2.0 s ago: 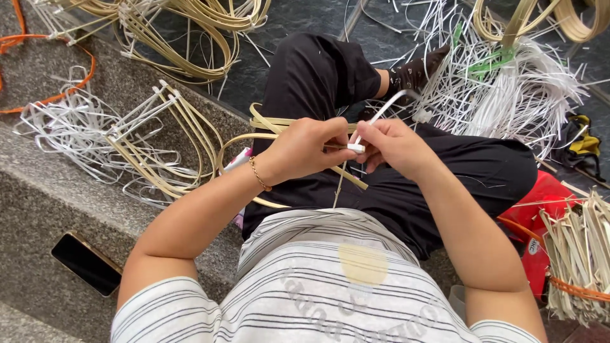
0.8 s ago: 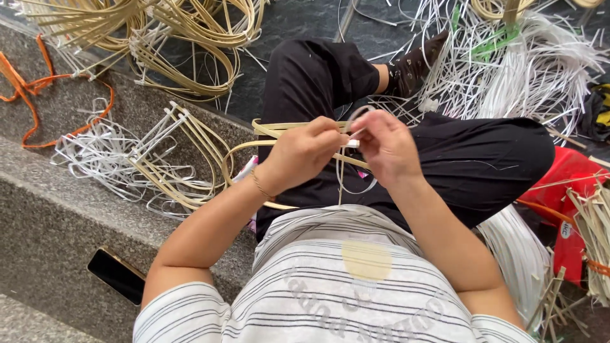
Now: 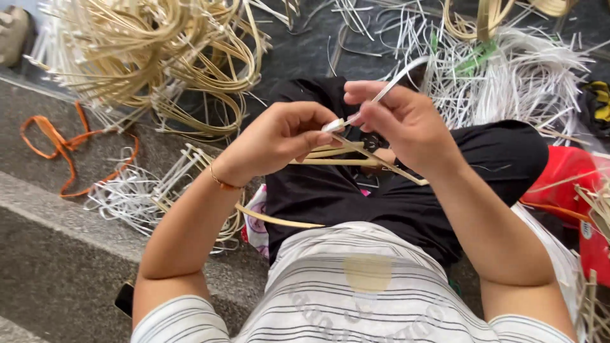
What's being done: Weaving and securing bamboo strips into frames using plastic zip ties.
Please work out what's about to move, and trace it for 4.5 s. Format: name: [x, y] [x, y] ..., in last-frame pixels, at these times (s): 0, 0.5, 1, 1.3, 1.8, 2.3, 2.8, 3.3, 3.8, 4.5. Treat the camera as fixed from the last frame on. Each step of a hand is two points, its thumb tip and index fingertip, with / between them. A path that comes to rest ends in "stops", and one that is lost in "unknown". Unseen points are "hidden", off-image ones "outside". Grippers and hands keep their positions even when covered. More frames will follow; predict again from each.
bamboo frame with hooked crosspiece: [374, 157] [356, 145] [324, 106] [359, 176] [362, 165] [365, 178] [369, 185] [372, 186] [369, 195] [370, 167]
white plastic binding strip: [391, 84] [363, 181] [388, 194] [404, 203] [447, 188] [426, 171] [420, 184] [416, 181] [428, 181] [343, 178]
left hand: [329, 133]/[337, 131] [307, 137]/[298, 130] [275, 106]/[266, 110] [309, 164]/[300, 157] [313, 155]/[311, 148] [313, 166]/[318, 154] [321, 168]/[316, 160] [330, 172]/[318, 163] [329, 177]/[318, 172] [332, 152]/[308, 153]
right hand: [369, 114]/[355, 104] [311, 180]/[304, 165] unknown

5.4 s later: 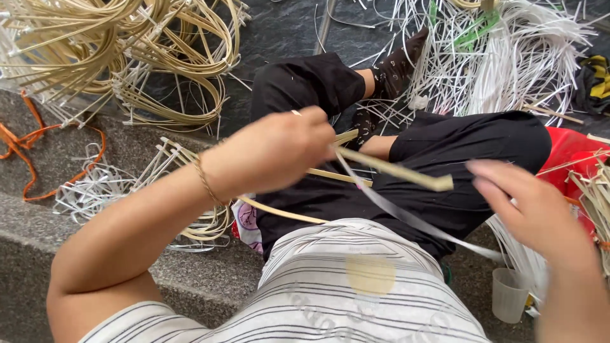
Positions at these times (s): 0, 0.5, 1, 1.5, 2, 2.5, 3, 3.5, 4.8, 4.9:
bamboo frame with hooked crosspiece: [367, 161] [346, 159] [353, 160] [349, 161] [368, 184] [358, 180] [354, 171] [344, 159] [357, 180] [361, 187]
white plastic binding strip: [405, 217] [345, 166] [373, 145] [367, 154] [356, 139] [352, 136] [365, 144] [356, 170] [346, 194] [411, 224]
left hand: [326, 156]/[313, 150] [326, 163]/[321, 159] [323, 161]/[319, 157] [321, 156]/[311, 157] [332, 176]/[328, 170] [329, 177]/[318, 168] [326, 169]/[312, 167] [318, 155]/[306, 157] [331, 174]/[319, 178] [338, 185]/[323, 187]
right hand: [479, 195]/[474, 183] [356, 184]/[358, 182] [380, 153]/[368, 157] [380, 156]/[367, 155] [361, 140]/[351, 141] [360, 138]/[354, 146] [368, 147]/[364, 153] [372, 178]/[360, 175] [348, 209]/[336, 206] [350, 174]/[347, 177]

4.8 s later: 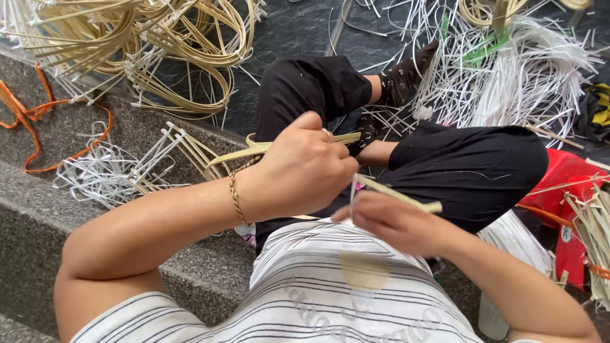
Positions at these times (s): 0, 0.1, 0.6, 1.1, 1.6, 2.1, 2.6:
bamboo frame with hooked crosspiece: [367, 182] [371, 189] [369, 186] [365, 177] [354, 168] [358, 227] [360, 187]
white plastic binding strip: [354, 195] [416, 230] [368, 147] [381, 151] [360, 191] [419, 230] [364, 158]
left hand: [341, 174]/[328, 177] [347, 185]/[333, 186] [346, 181]/[334, 182] [345, 173]/[332, 173] [331, 169]/[325, 168] [341, 223]/[327, 213] [344, 189]/[336, 183]
right hand: [355, 210]/[342, 207] [359, 176]/[354, 179] [375, 148]/[371, 155] [386, 157]/[376, 163] [379, 210]/[368, 209] [358, 201]/[357, 214] [370, 158]/[362, 160]

